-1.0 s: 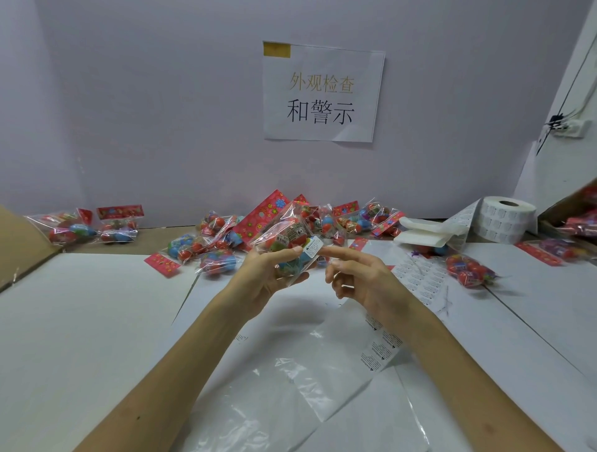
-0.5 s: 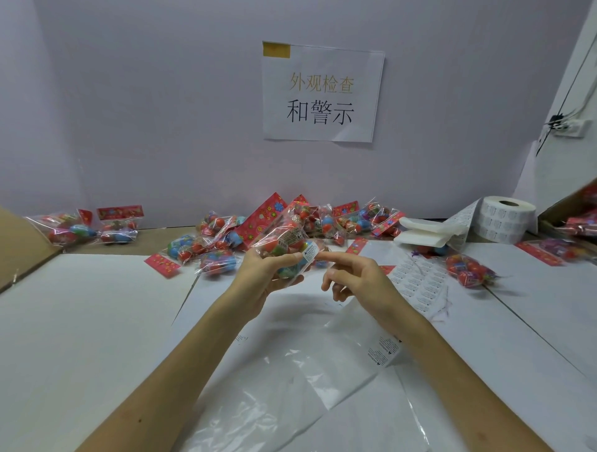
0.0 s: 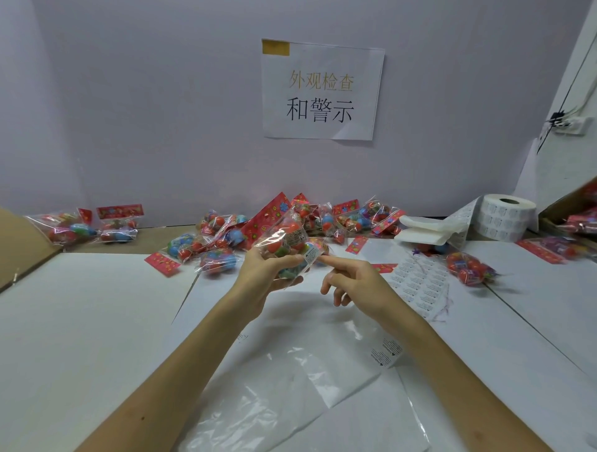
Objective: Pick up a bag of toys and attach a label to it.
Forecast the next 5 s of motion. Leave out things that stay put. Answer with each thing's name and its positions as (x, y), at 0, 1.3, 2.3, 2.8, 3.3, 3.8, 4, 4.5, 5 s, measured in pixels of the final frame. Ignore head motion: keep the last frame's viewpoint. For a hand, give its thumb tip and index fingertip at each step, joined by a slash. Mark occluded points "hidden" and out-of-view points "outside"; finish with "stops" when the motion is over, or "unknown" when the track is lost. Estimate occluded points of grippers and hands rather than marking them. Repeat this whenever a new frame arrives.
clear bag of colorful toys with red header: (283, 239) (309, 238) (313, 236) (306, 237) (309, 238) (338, 252) (339, 243) (336, 241) (334, 245)
small white sticker label: (312, 253) (327, 265) (326, 261) (320, 265) (332, 276) (344, 287) (324, 275) (314, 268) (312, 265)
left hand: (305, 258)/(292, 241) (323, 267)/(315, 245) (321, 265)/(308, 241) (317, 255)/(304, 243) (319, 260)/(311, 246) (338, 287)/(331, 257) (320, 262)/(319, 257) (325, 269)/(318, 250) (324, 270)/(314, 248)
right hand: (330, 274)/(321, 251) (335, 255)/(324, 259) (335, 247)/(324, 258) (323, 266)/(319, 253) (317, 268)/(320, 250) (351, 241)/(348, 244) (351, 241)/(350, 244) (344, 249)/(351, 243) (341, 251)/(345, 242)

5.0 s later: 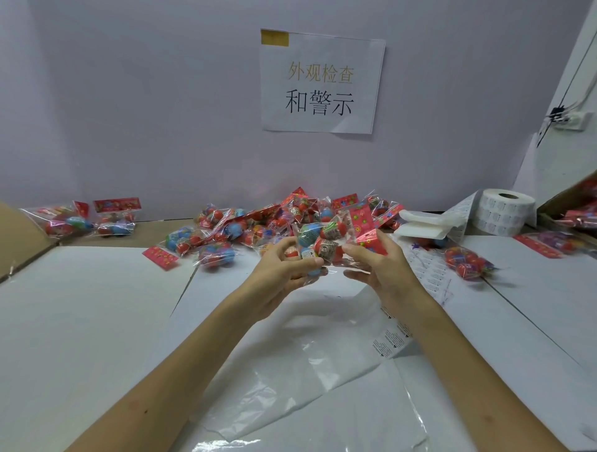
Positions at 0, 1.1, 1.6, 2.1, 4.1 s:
clear bag of colorful toys with red header: (333, 239) (332, 242) (332, 242) (331, 258) hidden
small white sticker label: (311, 259) (311, 264) (310, 271) (306, 278) hidden
left hand: (324, 263)/(313, 242) (324, 284)/(316, 240) (322, 265)/(315, 240) (323, 253)/(320, 248) (336, 285)/(346, 257)
right hand: (341, 245)/(345, 236) (338, 246)/(343, 236) (337, 248)/(340, 236) (335, 250)/(340, 241) (484, 238)/(474, 233)

